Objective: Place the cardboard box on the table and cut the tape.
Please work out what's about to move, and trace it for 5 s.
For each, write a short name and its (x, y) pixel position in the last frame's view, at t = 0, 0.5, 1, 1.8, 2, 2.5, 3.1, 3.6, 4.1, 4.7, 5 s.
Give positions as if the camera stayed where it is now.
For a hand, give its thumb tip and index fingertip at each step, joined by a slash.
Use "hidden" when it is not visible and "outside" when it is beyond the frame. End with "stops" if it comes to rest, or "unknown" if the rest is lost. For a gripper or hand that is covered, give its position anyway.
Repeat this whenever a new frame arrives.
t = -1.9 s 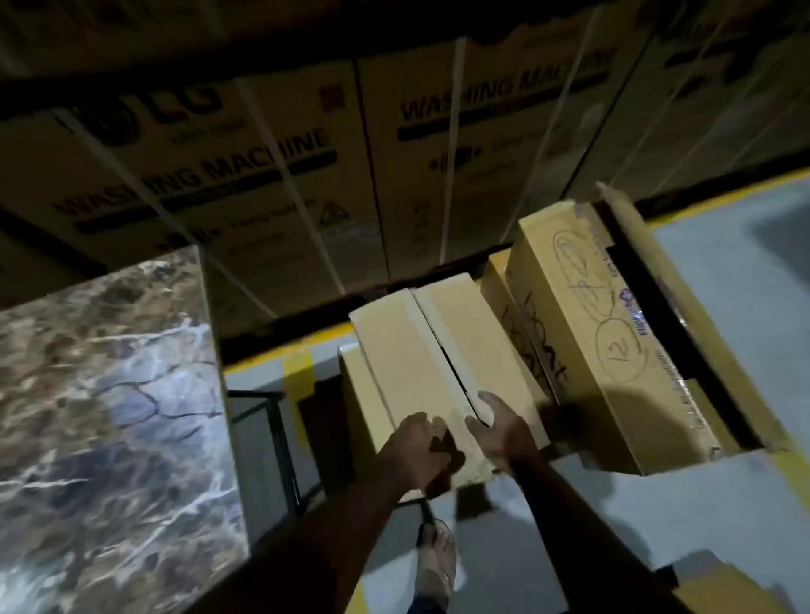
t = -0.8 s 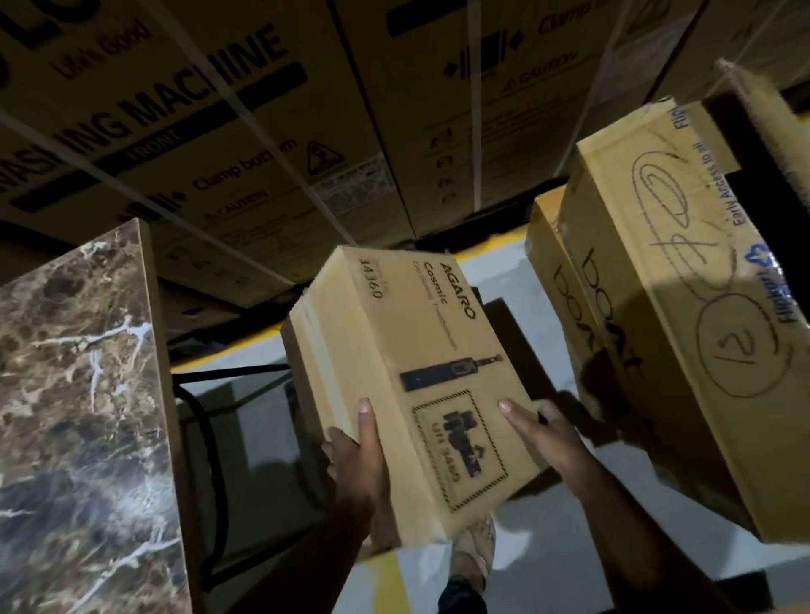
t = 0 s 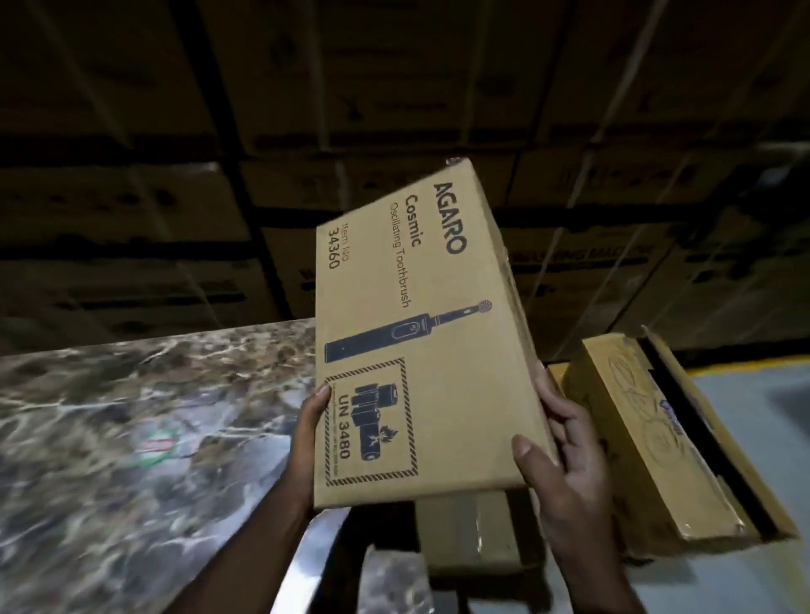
AGARO cardboard box: (424, 348) (33, 441) (27, 404) outside outside outside outside outside outside outside outside
left hand: (333, 393)/(366, 393) outside/(29, 502) outside outside outside outside/(8, 475) outside/(15, 527) outside outside outside (25, 584)/(56, 503)
right hand: (516, 445)/(534, 383) outside outside (1, 500)/(116, 429) (16, 505)/(135, 402) (43, 500)/(137, 404) (49, 499)/(117, 415) outside outside/(43, 531) (80, 559)/(54, 558) (62, 568)/(50, 546)

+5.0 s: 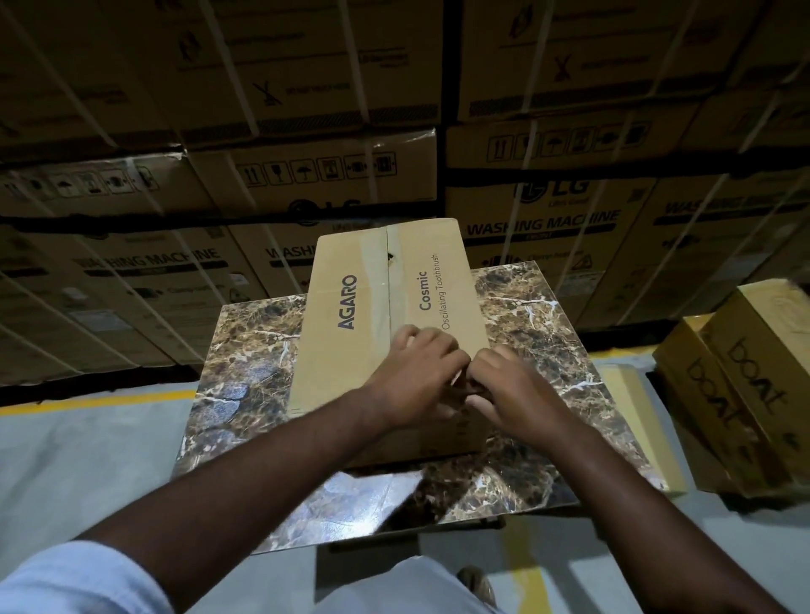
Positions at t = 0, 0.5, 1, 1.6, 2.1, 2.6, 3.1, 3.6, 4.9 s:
clear packing tape: (387, 317) (486, 392) (501, 394) (478, 403) (391, 420) (424, 381) (390, 376) (395, 360) (351, 375)
left hand: (456, 410)/(459, 362) (480, 399)/(475, 384) (465, 395)/(480, 396) (436, 410)/(441, 366) (408, 411)/(403, 376) (396, 407)/(386, 402) (390, 398)/(379, 393) (367, 407)/(358, 391) (329, 412)/(323, 401)
right hand: (468, 405)/(473, 385) (488, 404)/(493, 384) (505, 406)/(503, 366) (475, 409)/(478, 408) (401, 437)/(407, 444) (418, 379)/(428, 372) (377, 404)/(394, 351) (374, 377)/(403, 341) (344, 403)/(345, 356)

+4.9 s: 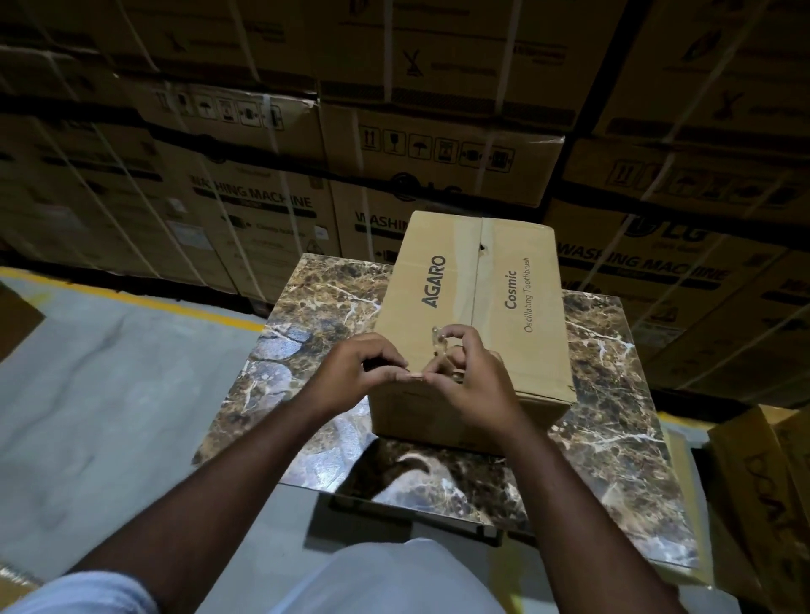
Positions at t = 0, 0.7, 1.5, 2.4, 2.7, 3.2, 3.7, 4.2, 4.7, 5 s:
AGARO cardboard box: (475, 327) (458, 320) (450, 323) (458, 319) (460, 320) (465, 322) (469, 322) (468, 318) (467, 318) (468, 330)
clear packing tape: (440, 352) (411, 357) (406, 359) (407, 367) (387, 363) (404, 361) (470, 361) (519, 359) (500, 356) (476, 363)
left hand: (406, 380)/(403, 368) (359, 375)/(362, 360) (353, 339)/(361, 381) (402, 355)/(397, 376) (352, 336)/(384, 378) (381, 354)/(377, 327) (428, 372)/(435, 336) (461, 394)/(458, 350) (477, 382)/(467, 351) (430, 372)/(409, 326)
right hand: (422, 376)/(437, 333) (397, 373)/(400, 347) (396, 373)/(399, 349) (386, 381)/(389, 351) (393, 372)/(393, 359) (403, 359)/(404, 358) (472, 349)/(475, 348) (539, 339)/(546, 333) (498, 352)/(509, 342) (474, 362)/(482, 354)

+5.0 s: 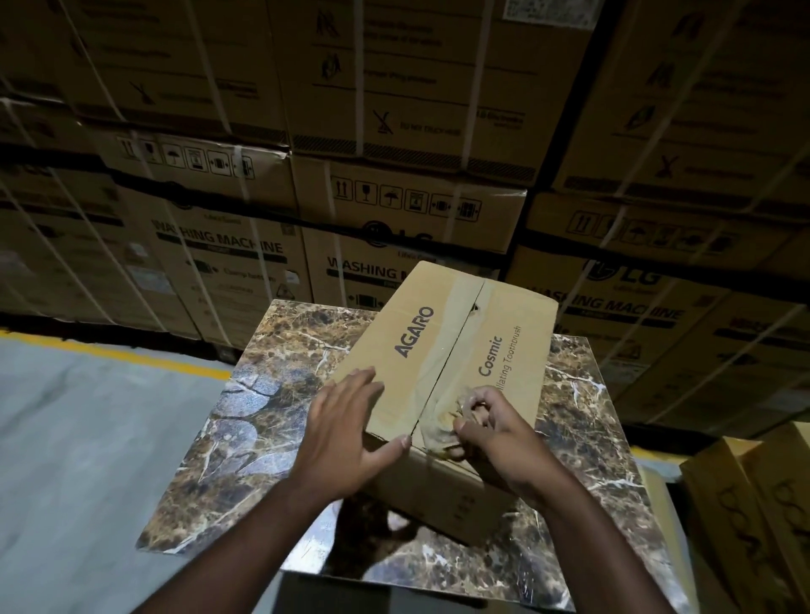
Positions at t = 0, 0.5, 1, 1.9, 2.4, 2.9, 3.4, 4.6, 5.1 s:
AGARO cardboard box: (445, 386) (439, 392) (429, 385) (396, 410) (395, 414) (398, 405) (400, 405) (407, 383) (477, 354)
clear packing tape: (456, 422) (467, 403) (476, 399) (466, 382) (521, 396) (535, 417) (584, 421) (537, 429) (477, 417)
left hand: (407, 434)/(385, 382) (447, 442)/(413, 378) (428, 415)/(406, 345) (382, 460)/(377, 357) (457, 444)/(422, 363) (530, 454)/(481, 359) (540, 455)/(483, 372) (524, 474)/(515, 444) (428, 426)/(433, 411)
right hand: (453, 421)/(461, 412) (462, 413)/(473, 395) (483, 414)/(490, 394) (452, 380)/(484, 359) (549, 395)/(554, 374) (524, 410)/(537, 420) (600, 399)/(596, 409) (543, 410)/(538, 422) (450, 432)/(474, 423)

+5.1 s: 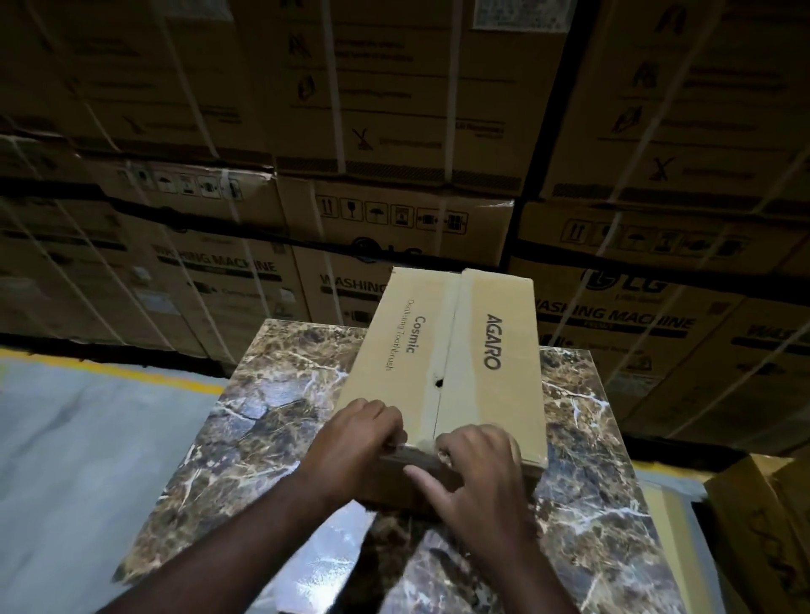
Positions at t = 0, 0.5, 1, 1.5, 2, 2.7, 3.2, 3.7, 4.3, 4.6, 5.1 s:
clear packing tape: (443, 449) (450, 446) (442, 430) (443, 432) (435, 455) (445, 472) (426, 481) (431, 470) (509, 474) (485, 448) (525, 466)
left hand: (393, 459)/(397, 443) (355, 443)/(358, 439) (372, 443)/(371, 434) (351, 451)/(342, 443) (396, 464)/(397, 456) (376, 473)/(389, 447) (409, 531)/(429, 488) (381, 459)/(415, 403) (455, 455)/(489, 407) (455, 460)/(486, 412) (441, 459)/(480, 408)
right hand: (413, 466)/(440, 456) (414, 434)/(446, 446) (414, 456)/(442, 426) (417, 457)/(446, 431) (431, 472)/(439, 443) (423, 467)/(435, 471) (401, 462)/(425, 470) (408, 469)/(422, 452) (518, 489)/(560, 454) (446, 471)/(490, 418) (528, 482)/(535, 476)

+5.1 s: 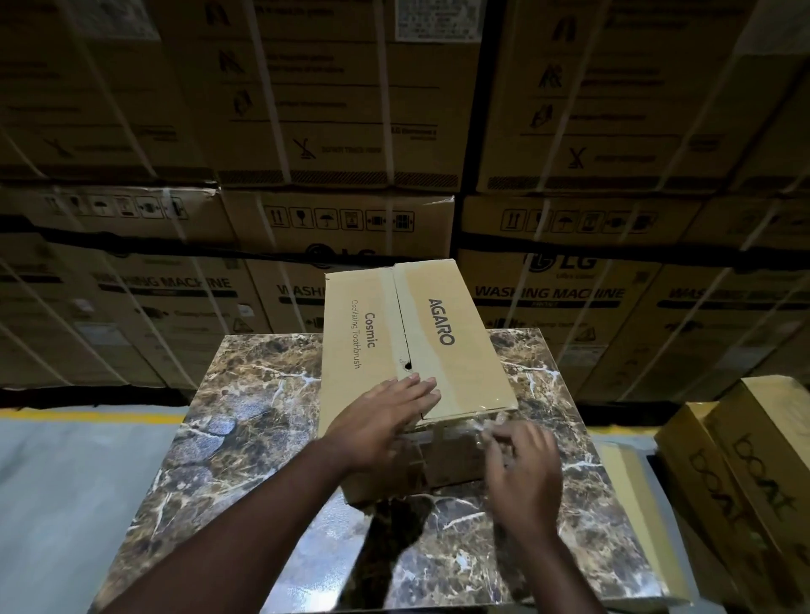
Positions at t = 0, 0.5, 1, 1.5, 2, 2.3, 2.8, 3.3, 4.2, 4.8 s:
AGARO cardboard box: (411, 371) (414, 370) (418, 368) (429, 379) (429, 379) (429, 379) (429, 379) hidden hidden hidden
clear packing tape: (483, 430) (517, 417) (642, 406) (577, 432) (625, 537) outside outside outside outside hidden
left hand: (409, 438)/(439, 385) (448, 426)/(470, 378) (450, 430)/(471, 384) (568, 409)/(577, 411) (616, 466)/(639, 501) (672, 552)/outside outside outside outside outside
right hand: (488, 444)/(493, 437) (514, 433)/(517, 424) (668, 435)/(665, 418) (564, 441)/(559, 431) (589, 521)/(608, 462) outside/(664, 594) outside outside outside outside

